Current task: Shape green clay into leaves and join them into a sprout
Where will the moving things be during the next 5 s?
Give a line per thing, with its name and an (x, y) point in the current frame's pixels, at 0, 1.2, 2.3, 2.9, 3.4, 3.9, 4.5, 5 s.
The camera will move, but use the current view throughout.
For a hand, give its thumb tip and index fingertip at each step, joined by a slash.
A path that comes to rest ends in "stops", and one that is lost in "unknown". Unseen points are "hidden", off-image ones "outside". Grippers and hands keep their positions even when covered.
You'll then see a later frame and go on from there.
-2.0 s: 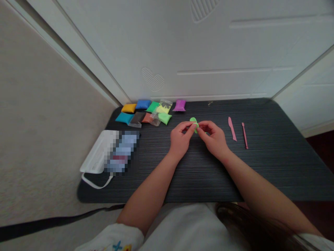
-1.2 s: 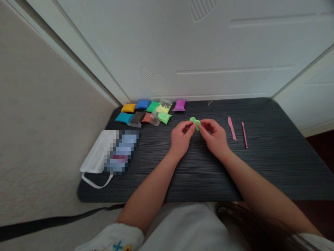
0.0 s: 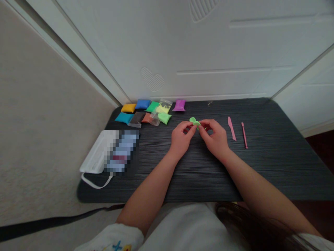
green clay leaf: (197, 123) (184, 119) (206, 145) stops
green clay leaf: hidden (202, 129) (214, 120) (213, 116) (210, 119) (201, 120) (198, 116) (198, 116)
left hand: (196, 127)/(196, 125) (185, 120)/(185, 122) (202, 136)/(203, 133) (193, 122)/(192, 120) (192, 120)/(189, 119) (191, 120)/(188, 116) (192, 116)/(188, 112) (191, 116)/(188, 113)
right hand: (201, 127)/(199, 124) (205, 124)/(203, 123) (216, 116)/(216, 112) (214, 118)/(214, 113) (212, 120)/(209, 116) (203, 122)/(203, 119) (201, 115)/(199, 113) (200, 116)/(197, 115)

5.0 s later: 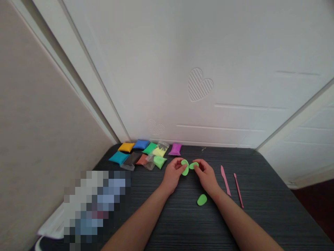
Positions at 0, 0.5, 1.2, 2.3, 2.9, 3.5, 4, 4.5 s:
joined pair of green clay leaves: (185, 167) (186, 168) (184, 167) (179, 175) stops
green clay leaf: (194, 165) (194, 166) (192, 173) (194, 175) stops
left hand: (187, 165)/(185, 161) (188, 166)/(186, 161) (185, 165)/(182, 156) (179, 173)/(183, 163) (179, 171)/(180, 158) stops
right hand: (196, 166)/(193, 163) (196, 166)/(193, 164) (193, 173)/(189, 170) (198, 173)/(193, 171) (175, 194)/(173, 186) (176, 195)/(175, 185) (173, 202)/(171, 189) (175, 204)/(173, 188)

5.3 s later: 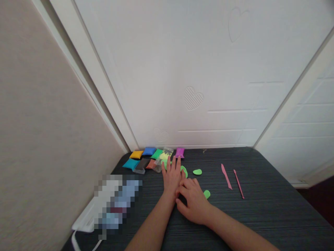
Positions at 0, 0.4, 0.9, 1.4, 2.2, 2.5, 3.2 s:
left hand: (182, 170)/(180, 157) (183, 170)/(182, 157) (182, 170)/(180, 158) (181, 169)/(179, 158) (182, 168)/(180, 158) (182, 168)/(179, 160) (184, 169)/(186, 168)
right hand: (179, 202)/(178, 197) (181, 196)/(178, 188) (180, 199)/(177, 192) (174, 216)/(172, 211) (176, 211)/(172, 205) (188, 185)/(184, 180) (199, 170)/(200, 170)

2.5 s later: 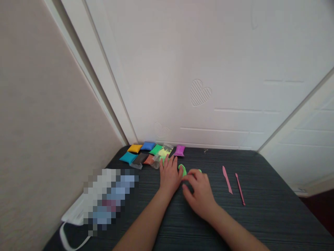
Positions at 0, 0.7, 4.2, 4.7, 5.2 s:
joined pair of green clay leaves: (183, 170) (185, 171) (192, 161) (195, 159) (192, 157)
green clay leaf: (199, 172) (196, 171) (215, 163) (213, 160) (208, 158)
left hand: (181, 167)/(178, 158) (184, 169)/(185, 167) (197, 166)/(190, 150) (199, 165)/(194, 154) (197, 163)/(194, 156)
right hand: (187, 186)/(183, 181) (199, 171)/(200, 171) (212, 166)/(209, 155) (210, 165)/(205, 153) (204, 165)/(202, 153)

